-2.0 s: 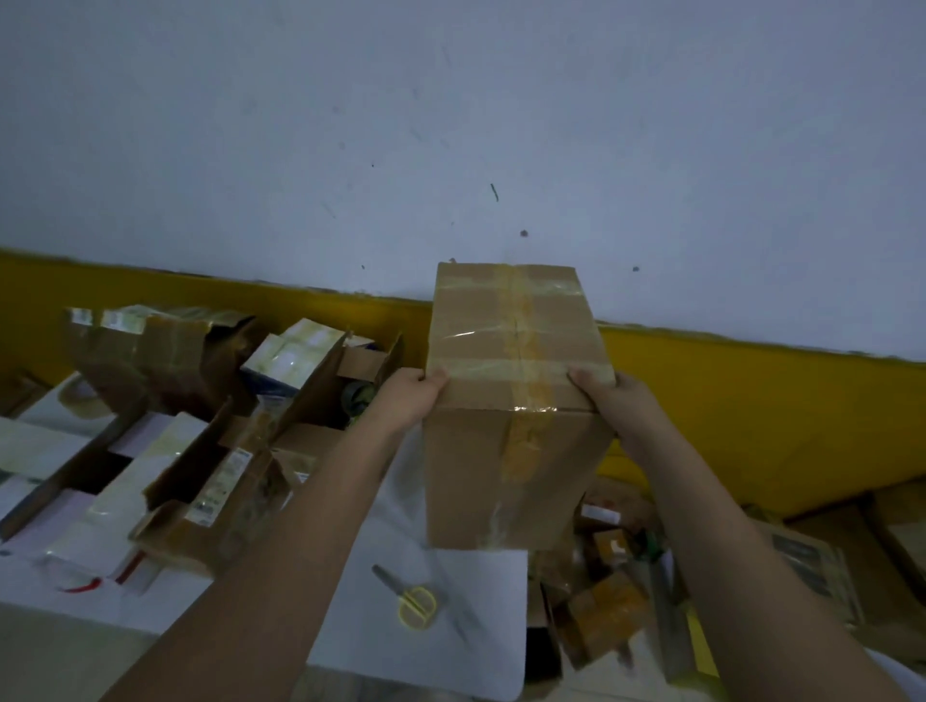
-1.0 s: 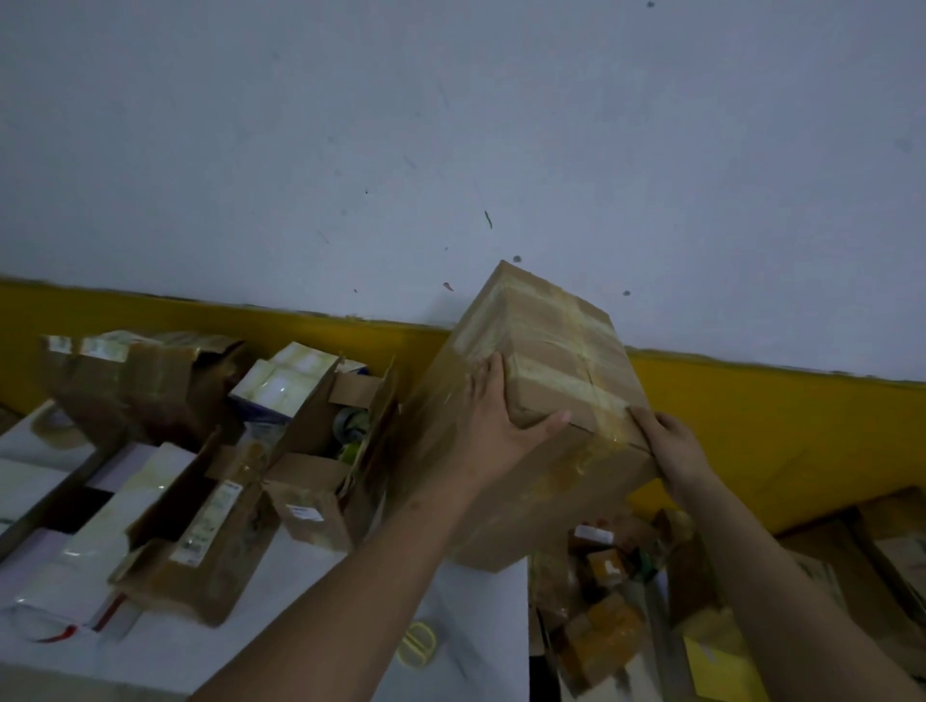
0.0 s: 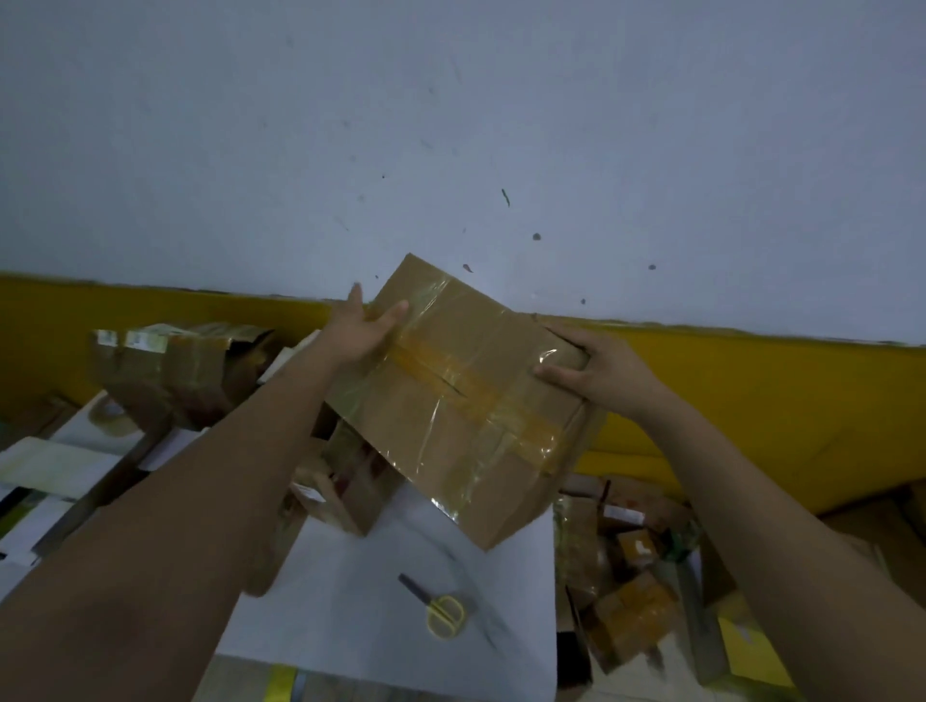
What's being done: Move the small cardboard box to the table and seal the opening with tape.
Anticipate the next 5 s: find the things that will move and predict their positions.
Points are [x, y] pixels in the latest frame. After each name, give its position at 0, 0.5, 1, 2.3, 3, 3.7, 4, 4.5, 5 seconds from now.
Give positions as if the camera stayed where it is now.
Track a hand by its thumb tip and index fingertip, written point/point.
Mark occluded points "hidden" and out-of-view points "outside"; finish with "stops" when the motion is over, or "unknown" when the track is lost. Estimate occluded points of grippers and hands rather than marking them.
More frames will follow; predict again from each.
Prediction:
large taped cardboard box: [463, 398] [499, 389] [516, 447] [491, 415] [507, 433] stops
small cardboard box with barcode label: [272, 543] [272, 543] [272, 543] [272, 543] [272, 543] [272, 543] [272, 543] [272, 543] [185, 594]
left hand: [411, 301]/[363, 286] [415, 307]/[398, 331] [399, 382]/[429, 404] [420, 414]/[404, 402] [313, 411]/[313, 379] outside [63, 518]/[65, 483] [192, 504]/[209, 487] [219, 524]/[215, 486]
right hand: [530, 367]/[533, 328] [636, 346]/[582, 363] [636, 389]/[596, 418] [548, 424]/[570, 420] [487, 377]/[505, 348] [194, 505]/[195, 468] [211, 473]/[224, 444] [257, 516]/[267, 502] [218, 561]/[241, 512]

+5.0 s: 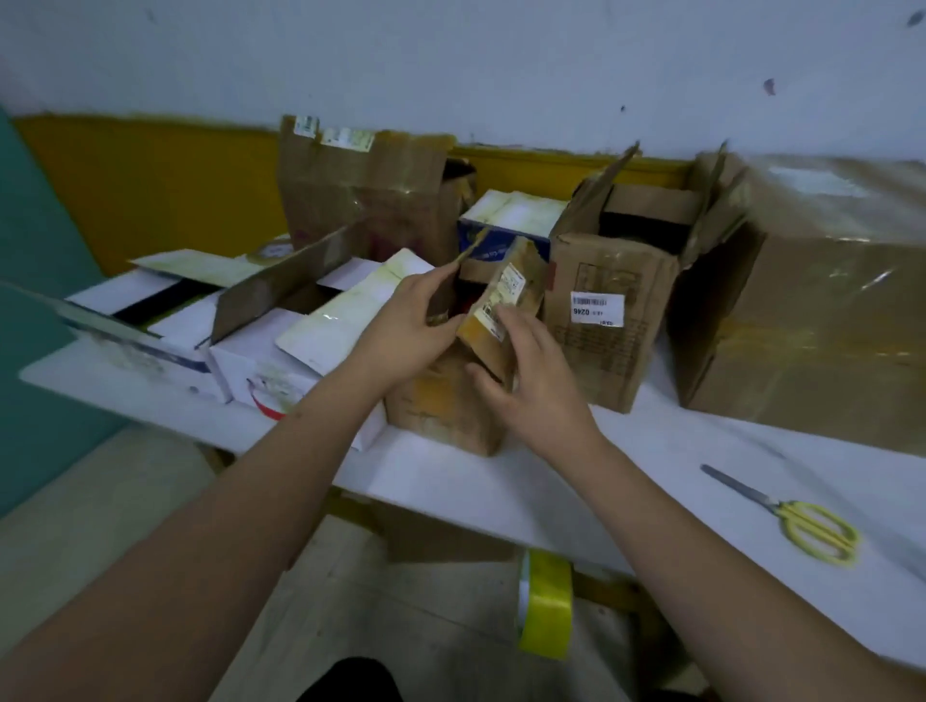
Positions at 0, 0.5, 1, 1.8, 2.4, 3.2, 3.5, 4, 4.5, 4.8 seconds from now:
small cardboard box with barcode label: [463, 362] [512, 401] [528, 379] [583, 423] [538, 370] [502, 385] stops
yellow tape roll: [546, 602] [546, 602] [546, 602] [546, 602] [546, 602] [536, 611] [538, 615] [542, 622] [546, 625] [556, 637]
left hand: [470, 314]/[463, 265] [509, 341]/[497, 309] [524, 264]/[524, 310] [629, 357]/[615, 355] [570, 338]/[556, 300] [512, 465]/[530, 450] [515, 475]/[522, 494] [536, 534]/[514, 579] [536, 545]/[522, 574] [561, 540]/[537, 549]
right hand: [469, 363]/[499, 305] [590, 371]/[580, 365] [614, 328]/[616, 367] [730, 348]/[705, 370] [679, 328]/[685, 347] [562, 551]/[553, 560] [559, 551]/[544, 584] [568, 545]/[560, 610] [566, 548]/[568, 615] [579, 546]/[570, 587]

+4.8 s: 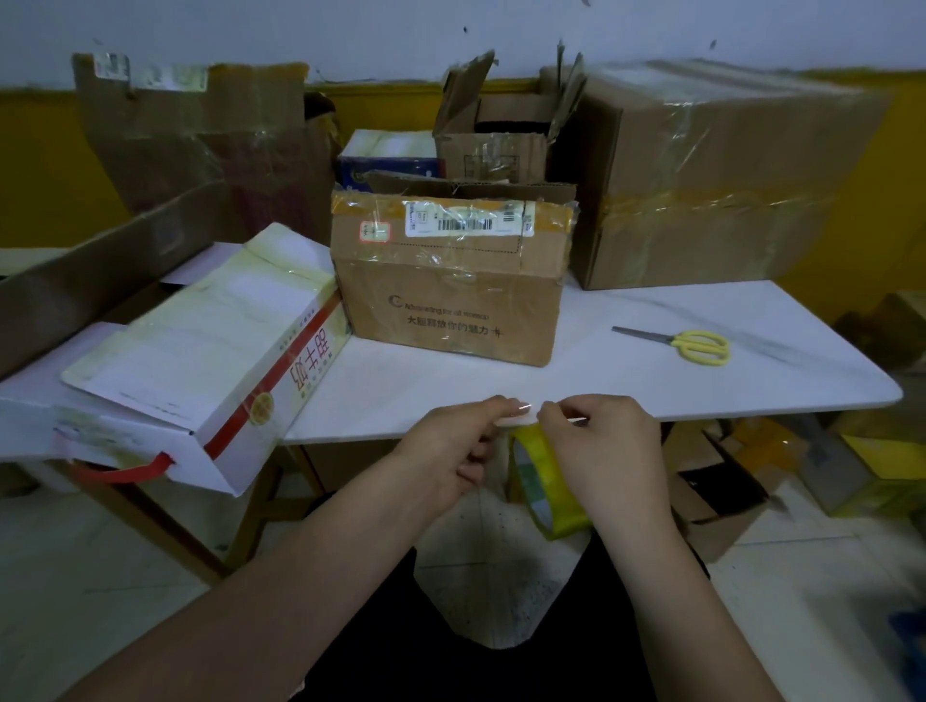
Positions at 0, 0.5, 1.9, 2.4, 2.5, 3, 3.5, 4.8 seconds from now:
small cardboard box with barcode label: [453, 272] [453, 272] [444, 251] [444, 247] [443, 242] [442, 246] [442, 246] [446, 259]
yellow tape roll: [547, 482] [548, 340] [556, 365] [535, 343] [536, 348] [517, 344] [528, 321] [540, 314]
left hand: [528, 405]/[511, 419] [557, 255]/[568, 249] [527, 284]/[520, 267] [514, 272]/[548, 251] [520, 240]/[540, 258] [541, 251]/[536, 259] [540, 243]/[535, 248] [514, 345]/[539, 270]
right hand: [547, 400]/[549, 433] [554, 290]/[557, 254] [548, 280]/[535, 287] [527, 269]/[518, 285] [527, 276]/[525, 294] [516, 273]/[512, 295] [524, 268]/[530, 309] [562, 247]/[522, 282]

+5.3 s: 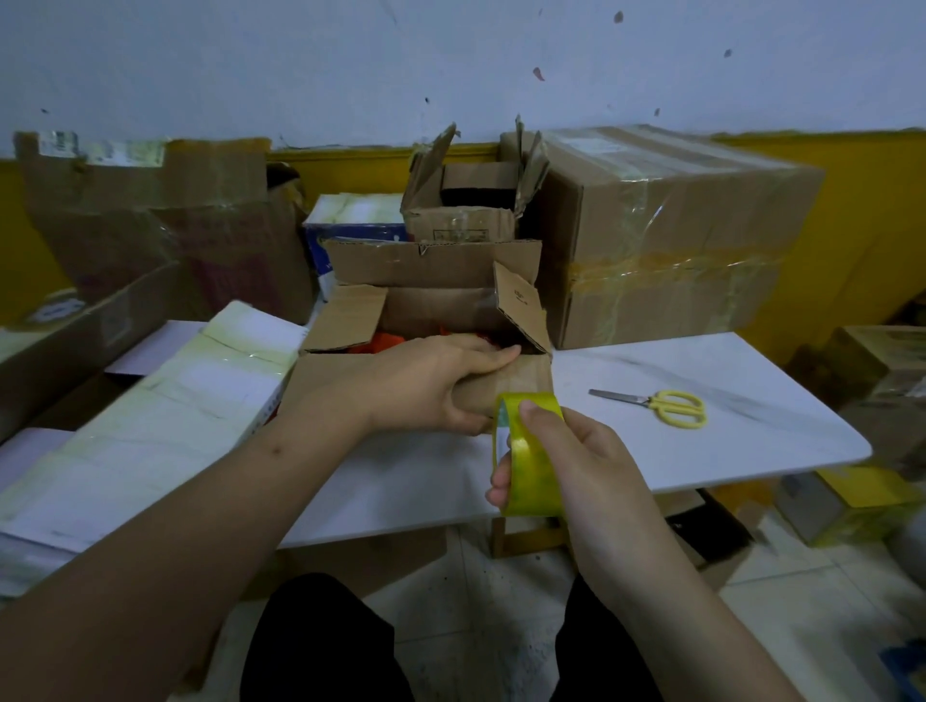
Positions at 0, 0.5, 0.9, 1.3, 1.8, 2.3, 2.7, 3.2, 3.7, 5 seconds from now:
small cardboard box with barcode label: [422, 344] [419, 344] [422, 342] [424, 346] [432, 346] [444, 341] [438, 338] [438, 342] [433, 339] [451, 354]
yellow tape roll: [527, 454] [523, 458] [527, 448] [531, 440] [524, 385] [520, 383] [513, 393] [506, 417] [511, 405] [518, 411]
yellow-handled scissors: [658, 405] [658, 405] [658, 405] [658, 405] [658, 405] [658, 405] [658, 405] [658, 405] [658, 405] [621, 258]
left hand: [491, 422]/[523, 335] [479, 413]/[505, 343] [483, 390]/[503, 342] [499, 365]/[520, 344] [488, 354]/[523, 356] [540, 323]/[528, 353] [527, 298]/[516, 321] [533, 312]/[494, 324] [514, 344]/[499, 278] [509, 342]/[488, 313]
right hand: [520, 398]/[497, 427] [515, 414]/[505, 445] [511, 394]/[495, 430] [518, 398]/[506, 435] [514, 372]/[485, 398] [505, 368]/[479, 388] [500, 362]/[479, 383] [493, 365]/[477, 390] [531, 347]/[501, 387] [610, 274]/[612, 272]

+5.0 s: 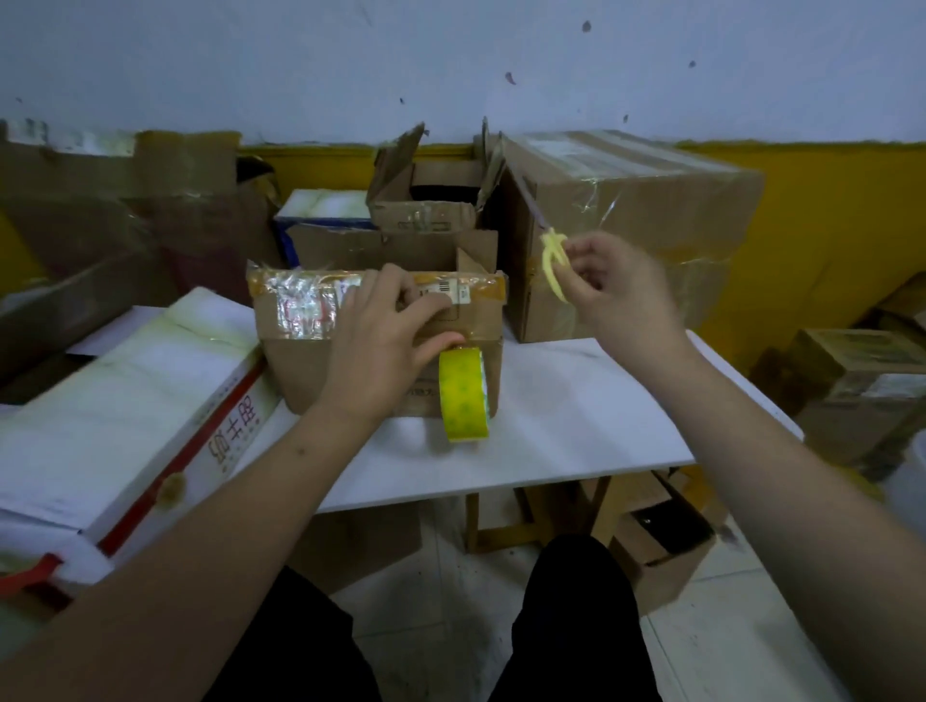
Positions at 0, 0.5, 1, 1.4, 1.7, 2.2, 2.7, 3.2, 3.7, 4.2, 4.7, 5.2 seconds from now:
small cardboard box with barcode label: [383, 330] [380, 331] [380, 331] [380, 331] [380, 331] [380, 331] [380, 331] [380, 331] [402, 342] [404, 341] [411, 344] [411, 344]
yellow tape roll: [464, 394] [470, 396] [468, 421] [465, 420] [461, 422] [451, 436] [450, 433] [457, 424] [459, 424] [459, 426] [406, 491] [371, 557]
yellow-handled scissors: [550, 246] [438, 213] [464, 172] [552, 368] [508, 368] [523, 380] [541, 404] [572, 405] [570, 413] stops
left hand: [457, 328]/[438, 300] [470, 328]/[459, 354] [469, 362]/[461, 364] [464, 368]/[461, 365] [467, 368]/[459, 370] [457, 380]/[457, 384] [453, 382]/[455, 384] [452, 370]/[456, 376] [453, 373]/[458, 378] [453, 372]/[459, 380] [414, 450]/[403, 430] [358, 498]/[287, 476]
right hand: [548, 264]/[551, 262] [442, 235]/[454, 240] [457, 213]/[472, 190] [549, 378]/[553, 397] [499, 378]/[507, 392] [528, 395]/[520, 403] [547, 448]/[550, 400] [613, 399]/[592, 384] [474, 304]/[500, 307] [478, 350]/[514, 299] [397, 424]/[405, 426] [352, 458]/[362, 462]

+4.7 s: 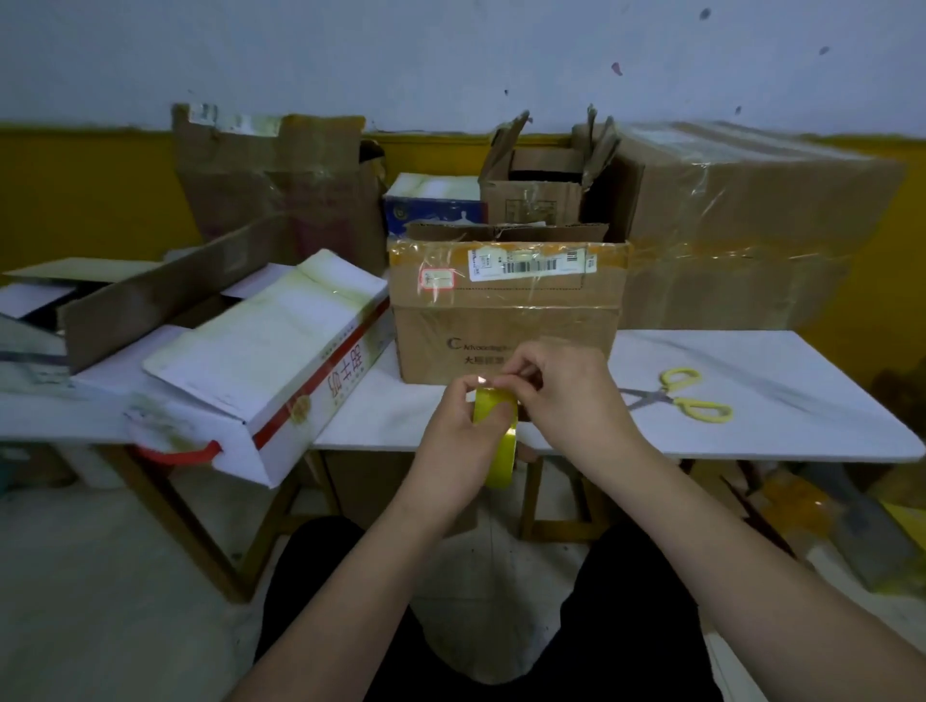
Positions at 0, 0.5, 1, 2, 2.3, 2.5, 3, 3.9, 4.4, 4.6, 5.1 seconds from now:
small cardboard box with barcode label: [506, 304] [506, 304] [506, 304] [506, 320] [511, 323] [513, 325] [503, 326] [497, 335] [507, 335] [504, 340] [508, 328]
yellow tape roll: [496, 437] [454, 498] [456, 486] stops
left hand: [509, 398]/[499, 381] [449, 442]/[387, 416] [456, 419]/[367, 387] [515, 289]/[505, 266] [507, 290]/[512, 278] [504, 283]/[511, 272] [477, 267]/[488, 223] [489, 251]/[467, 235] [518, 313]/[516, 261] [506, 332]/[521, 265] [522, 301]/[509, 237]
right hand: [493, 376]/[501, 379] [447, 405]/[455, 410] [449, 416]/[488, 377] [573, 284]/[569, 264] [591, 241]/[603, 199] [599, 243]/[599, 215] [586, 253]/[561, 261] [547, 267]/[552, 258] [546, 271]/[537, 262] [550, 266]/[539, 260] [547, 254]/[547, 248]

